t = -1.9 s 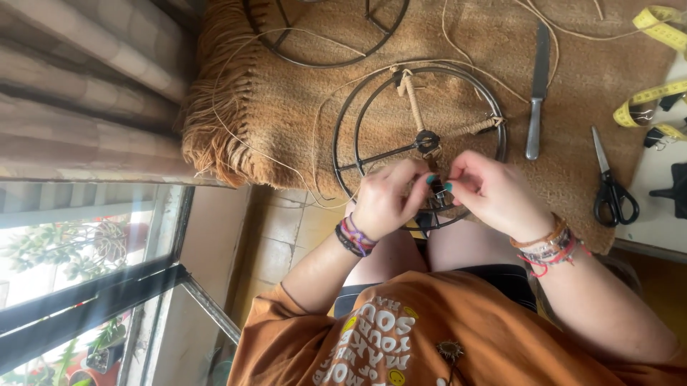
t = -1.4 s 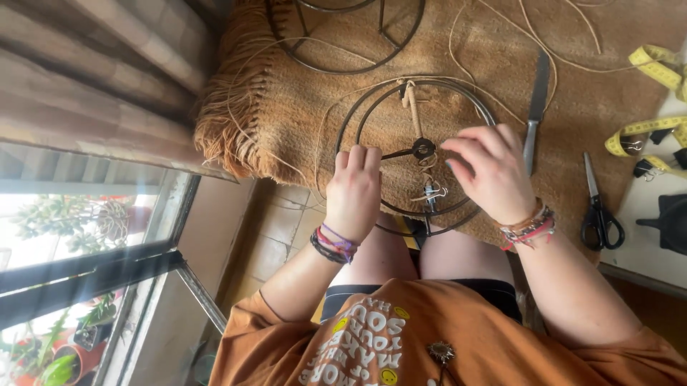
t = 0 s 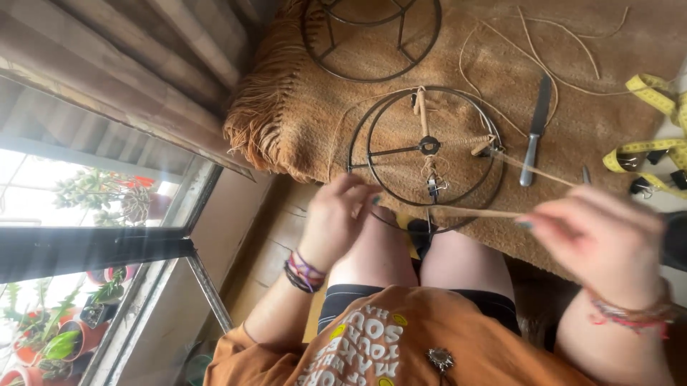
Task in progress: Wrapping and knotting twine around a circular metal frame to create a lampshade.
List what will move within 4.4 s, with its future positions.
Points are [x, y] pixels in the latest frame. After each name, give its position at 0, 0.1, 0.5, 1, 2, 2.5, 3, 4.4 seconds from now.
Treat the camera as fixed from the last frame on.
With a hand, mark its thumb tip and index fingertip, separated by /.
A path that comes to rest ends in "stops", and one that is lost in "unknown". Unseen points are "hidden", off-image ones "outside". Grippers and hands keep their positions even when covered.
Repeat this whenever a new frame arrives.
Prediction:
long tan twine strand: [472, 212] [472, 194] [392, 225] [396, 157] [461, 191] [400, 199] [390, 163] [372, 182]
left hand: [376, 197]/[379, 190] [432, 248]/[439, 203] [358, 203]/[374, 179] [351, 186]/[368, 144] [403, 188]/[423, 162] [440, 256]/[440, 206] [351, 176]/[362, 156] [442, 224]/[442, 177]
right hand: [526, 214]/[538, 213] [454, 235]/[467, 232] [433, 223]/[432, 223] [442, 161]/[436, 158] [486, 190]/[504, 193] [433, 238]/[436, 230] [454, 166]/[459, 157] [426, 198]/[452, 197]

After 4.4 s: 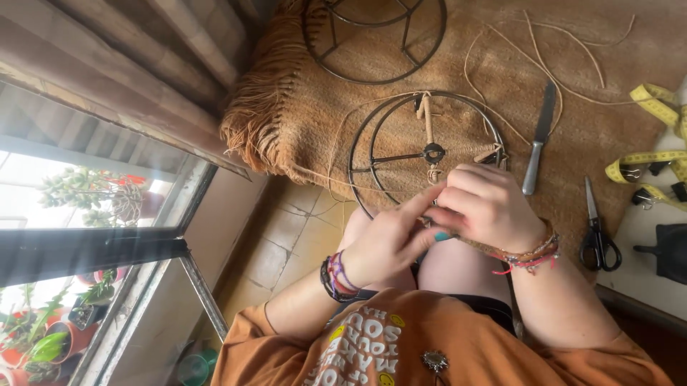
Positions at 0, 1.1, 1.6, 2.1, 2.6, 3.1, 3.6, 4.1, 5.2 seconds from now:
long tan twine strand: [370, 190] [408, 184] [425, 176] [453, 175] [458, 196] [428, 159] [431, 231] [400, 195] [434, 180]
left hand: [441, 235]/[442, 187] [388, 178]/[390, 167] [411, 171]/[414, 169] [426, 181]/[429, 173] [384, 201]/[394, 190] [389, 206]/[394, 173] [418, 250]/[434, 232] [335, 195]/[342, 192] [414, 182]/[409, 176]
right hand: [425, 208]/[452, 207] [451, 162]/[443, 161] [446, 167]/[445, 170] [488, 164]/[486, 167] [523, 192]/[535, 190] [480, 218]/[483, 214] [447, 238]/[451, 233] [477, 204]/[473, 198] [462, 182]/[464, 183]

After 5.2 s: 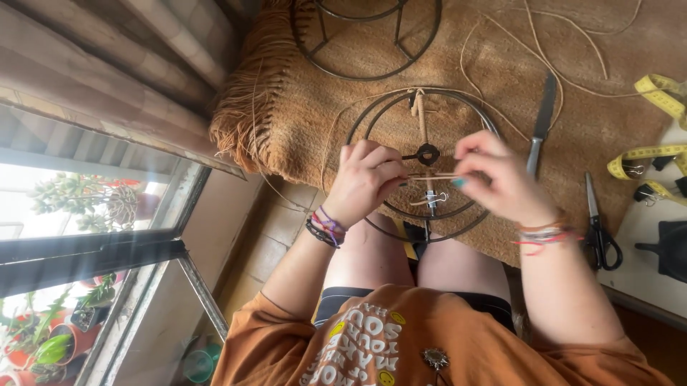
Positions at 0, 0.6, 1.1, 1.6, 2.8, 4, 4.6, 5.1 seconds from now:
long tan twine strand: [429, 178] [459, 195] [445, 193] [438, 214] [436, 187] [451, 197] [439, 205] [420, 191]
left hand: [408, 180]/[402, 174] [380, 202]/[380, 195] [355, 200]/[353, 194] [370, 206]/[370, 173] [419, 196]/[423, 178] [437, 209]/[440, 159] [387, 201]/[400, 201] [347, 192]/[341, 193]
right hand: [458, 179]/[460, 179] [525, 183]/[538, 190] [528, 176]/[550, 187] [474, 201]/[491, 204] [458, 191]/[457, 182] [462, 189]/[468, 192] [478, 210]/[492, 205] [510, 197]/[511, 190]

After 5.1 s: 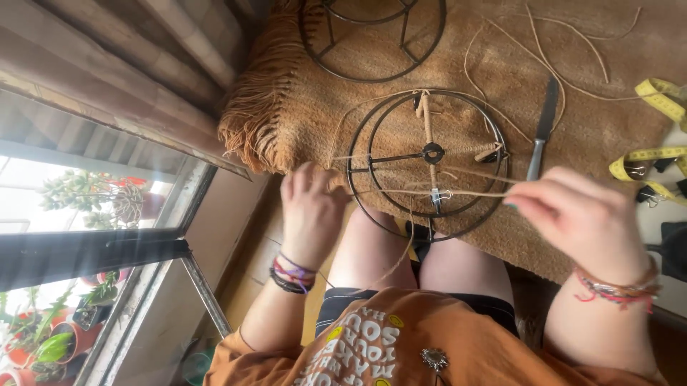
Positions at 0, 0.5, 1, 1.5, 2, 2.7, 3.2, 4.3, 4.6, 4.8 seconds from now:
long tan twine strand: [424, 192] [442, 199] [419, 198] [450, 176] [430, 178] [424, 179] [428, 201] [404, 190] [412, 203] [431, 196]
left hand: [352, 192]/[346, 193] [375, 202]/[368, 173] [411, 173]/[405, 154] [398, 188]/[393, 186] [406, 188]/[399, 187] [357, 194]/[355, 195] [381, 207]/[371, 169] [317, 195]/[312, 193] [400, 201]/[411, 176] [426, 201]/[430, 188]
right hand: [514, 198]/[514, 192] [491, 205]/[492, 198] [453, 165]/[446, 143] [508, 155]/[516, 172] [459, 164]/[462, 168] [496, 164]/[508, 167] [494, 184]/[496, 186] [491, 187]/[491, 183] [468, 190]/[453, 173] [459, 194]/[466, 191]

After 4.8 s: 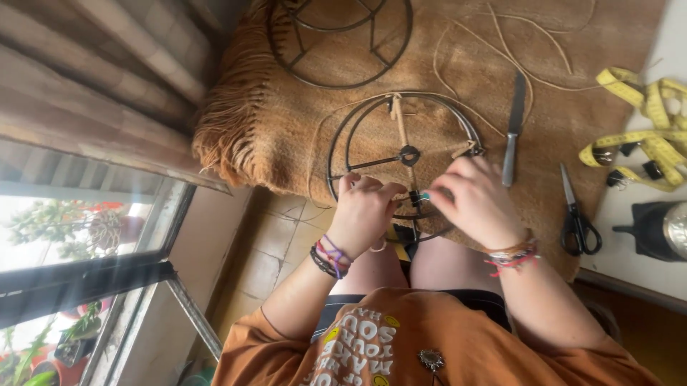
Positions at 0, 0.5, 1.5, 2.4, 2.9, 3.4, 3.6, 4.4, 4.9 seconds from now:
long tan twine strand: [401, 197] [406, 199] [402, 224] [397, 165] [407, 181] [314, 126] [379, 95] [281, 215] [382, 63]
black binder clip: [416, 197] [548, 160] [543, 146] stops
left hand: [397, 202]/[399, 190] [392, 197]/[406, 197] [394, 223]/[381, 216] [379, 188]/[377, 206] [390, 193]/[383, 201] [227, 113]/[238, 143] [303, 139]/[302, 122] [397, 141]/[430, 115] [408, 173]/[413, 162]
right hand: [429, 191]/[435, 188] [539, 162]/[545, 163] [425, 201]/[421, 206] [416, 205]/[411, 202] [417, 196]/[409, 208] [414, 196]/[411, 214] [412, 196]/[411, 213] [412, 196]/[419, 218] [413, 196]/[420, 218]

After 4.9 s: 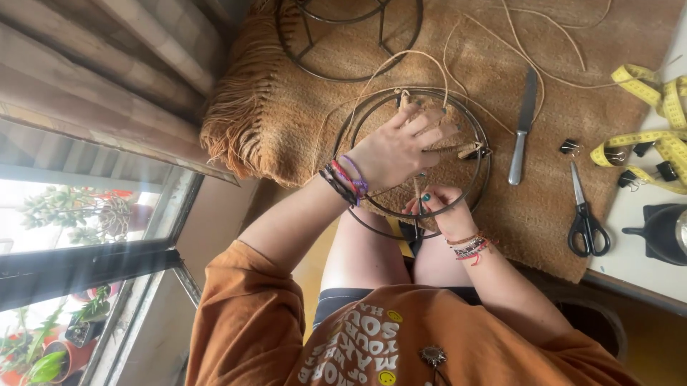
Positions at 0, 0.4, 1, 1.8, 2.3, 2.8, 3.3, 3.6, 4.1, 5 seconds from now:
long tan twine strand: [403, 54] [343, 115] [312, 74] [320, 92] [323, 101] [319, 109] [320, 109] [317, 164] [477, 31] [433, 106]
left hand: [422, 169]/[428, 158] [322, 31]/[317, 27] [428, 83]/[433, 87] [434, 199]/[430, 193] [421, 200]/[410, 212] [415, 171]/[409, 186] [427, 177]/[418, 187] [454, 130]/[462, 141] [373, 40]/[400, 46] [424, 197]/[422, 212]
right hand: [425, 193]/[431, 215] [421, 196]/[421, 210] [425, 193]/[431, 216] [459, 181]/[450, 181] [432, 196]/[426, 201] [432, 201]/[413, 206] [419, 201]/[410, 211] [414, 198]/[416, 208] [420, 197]/[424, 207] [483, 187]/[466, 189]

